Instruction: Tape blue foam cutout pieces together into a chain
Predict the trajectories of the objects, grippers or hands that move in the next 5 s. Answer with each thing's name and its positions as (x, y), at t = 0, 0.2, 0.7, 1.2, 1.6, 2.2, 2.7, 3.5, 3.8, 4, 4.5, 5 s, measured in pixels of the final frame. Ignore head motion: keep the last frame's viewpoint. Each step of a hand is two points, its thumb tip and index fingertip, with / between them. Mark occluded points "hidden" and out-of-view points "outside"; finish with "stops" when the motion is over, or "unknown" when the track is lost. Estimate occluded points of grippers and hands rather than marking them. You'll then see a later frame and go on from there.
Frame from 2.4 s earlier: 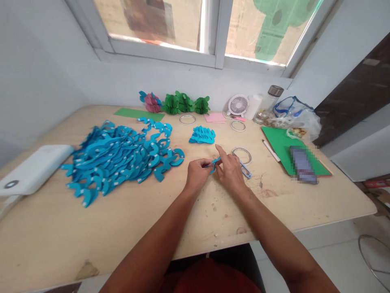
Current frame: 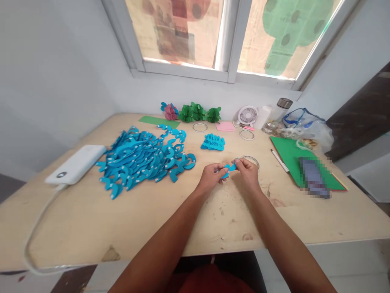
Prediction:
blue curved foam cutout with tape tabs: (230, 169) (230, 167) (216, 161) hidden hidden hidden hidden hidden hidden hidden hidden hidden
blue curved foam cutout: hidden hidden hidden hidden hidden hidden hidden (229, 154) (234, 158) (232, 158) (222, 164) (220, 164)
small thread snips: hidden hidden hidden (244, 166) (244, 166) (243, 166) (245, 162) (249, 159) stops
left hand: (229, 170)/(228, 173) (228, 169)/(226, 173) (217, 163)/(215, 159) (152, 159)/(150, 156) (193, 160)/(194, 157) (218, 150)/(218, 150) (219, 150)/(220, 149) (226, 162)/(227, 159) (230, 169)/(233, 165) (228, 171)/(229, 162) (225, 166)/(223, 160) (220, 163)/(220, 161)
right hand: (235, 159)/(233, 165) (239, 157)/(233, 162) (239, 157)/(231, 160) (254, 153)/(249, 155) (252, 156)/(248, 162) (247, 168)/(247, 170) (249, 165)/(249, 168) (254, 160)/(252, 162) (237, 161)/(238, 171) (232, 164)/(236, 173) (222, 171)/(225, 178) (224, 167)/(225, 175)

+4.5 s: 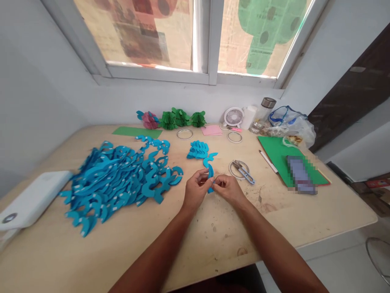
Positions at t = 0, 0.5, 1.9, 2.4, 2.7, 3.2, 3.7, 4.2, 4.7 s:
blue curved foam cutout: (210, 175) (208, 176) (207, 179) (204, 183) (204, 183) (204, 183) (204, 183) hidden hidden
small thread snips: (238, 167) (238, 167) (239, 166) (253, 156) (263, 162) (257, 155) (255, 157) (259, 157) (258, 156)
thin roll of white tape: (239, 169) (239, 169) (239, 169) (239, 169) (241, 171) (234, 169) (233, 170) (227, 170) (222, 176)
left hand: (214, 179)/(211, 171) (207, 177)/(208, 173) (204, 180)/(207, 175) (234, 183)/(237, 180) (238, 178)/(239, 180) (232, 184)/(234, 182) (232, 186)/(234, 184) (227, 176)/(227, 171) (228, 178)/(231, 171)
right hand: (211, 184)/(215, 190) (212, 181)/(215, 188) (240, 171)/(242, 167) (251, 160)/(252, 160) (264, 158)/(261, 160) (250, 160)/(246, 159) (248, 164)/(246, 164) (249, 164)/(249, 166) (251, 159)/(250, 159)

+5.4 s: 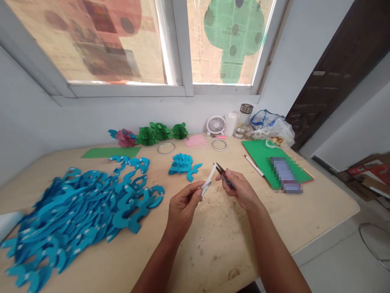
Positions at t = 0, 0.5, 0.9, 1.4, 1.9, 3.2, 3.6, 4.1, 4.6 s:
small thread snips: (222, 173) (221, 173) (220, 172) (219, 171) (216, 174) stops
right hand: (226, 171)/(218, 181) (224, 171)/(217, 182) (223, 172)/(218, 182) (223, 171)/(216, 179) (221, 174)/(215, 185) (218, 177)/(213, 183) (217, 178)/(209, 182) (216, 178)/(209, 179) (216, 179)/(210, 178)

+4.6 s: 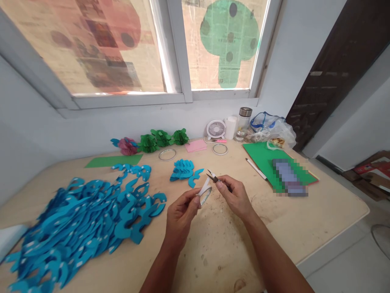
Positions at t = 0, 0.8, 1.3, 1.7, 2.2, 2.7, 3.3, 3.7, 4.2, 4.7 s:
small thread snips: (215, 180) (213, 184) (215, 181) (213, 185) (211, 187) (211, 186) (215, 183) (223, 181) (219, 182) (199, 199)
thin roll of white tape: (205, 195) (202, 196) (203, 196) (203, 195) (205, 199) (206, 200) (206, 198) (212, 177) (214, 181) (216, 184)
left hand: (198, 200)/(200, 192) (196, 199)/(197, 190) (197, 198)/(198, 190) (196, 199)/(197, 190) (198, 200)/(201, 191) (200, 200)/(202, 192) (202, 198)/(204, 191) (217, 182)/(220, 177) (206, 190)/(207, 185) (186, 196)/(188, 191)
right hand: (217, 184)/(212, 184) (215, 187)/(207, 185) (216, 185)/(212, 186) (213, 189)/(208, 187) (212, 190)/(207, 187) (212, 190)/(207, 187) (214, 188)/(212, 183) (220, 184)/(220, 177) (216, 187)/(217, 180) (200, 204)/(200, 194)

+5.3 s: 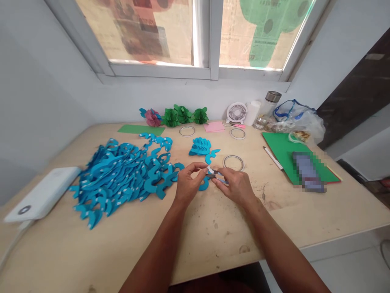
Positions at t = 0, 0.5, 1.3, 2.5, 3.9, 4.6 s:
blue curved foam cutout: (205, 184) (205, 184) (205, 184) hidden (209, 178) (213, 180)
small thread snips: (218, 175) (218, 175) (242, 167) stops
left hand: (208, 170)/(208, 168) (206, 169)/(208, 169) (206, 169)/(206, 169) (216, 176)/(217, 175) (201, 181)/(204, 165) (205, 183)/(207, 166)
right hand: (214, 181)/(215, 171) (214, 181)/(214, 172) (239, 170)/(242, 167) (220, 176)/(219, 178) (221, 176)/(218, 172) (220, 176)/(217, 171)

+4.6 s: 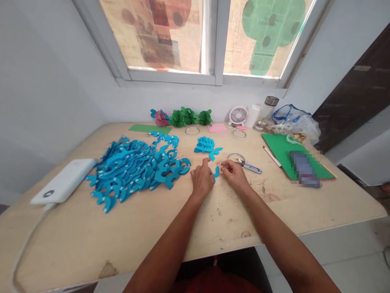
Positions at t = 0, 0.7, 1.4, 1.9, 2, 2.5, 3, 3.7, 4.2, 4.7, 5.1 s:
left hand: (209, 175)/(210, 161) (210, 175)/(213, 161) (218, 171)/(212, 157) (218, 169)/(213, 158) (218, 169)/(212, 158) (217, 167)/(210, 156) (213, 167)/(209, 154) (214, 168)/(213, 154) stops
right hand: (223, 169)/(220, 165) (225, 173)/(220, 165) (223, 168)/(225, 157) (219, 171)/(221, 156) (219, 170)/(221, 156) (219, 170)/(221, 155) (220, 167)/(219, 168) (220, 168)/(219, 169) stops

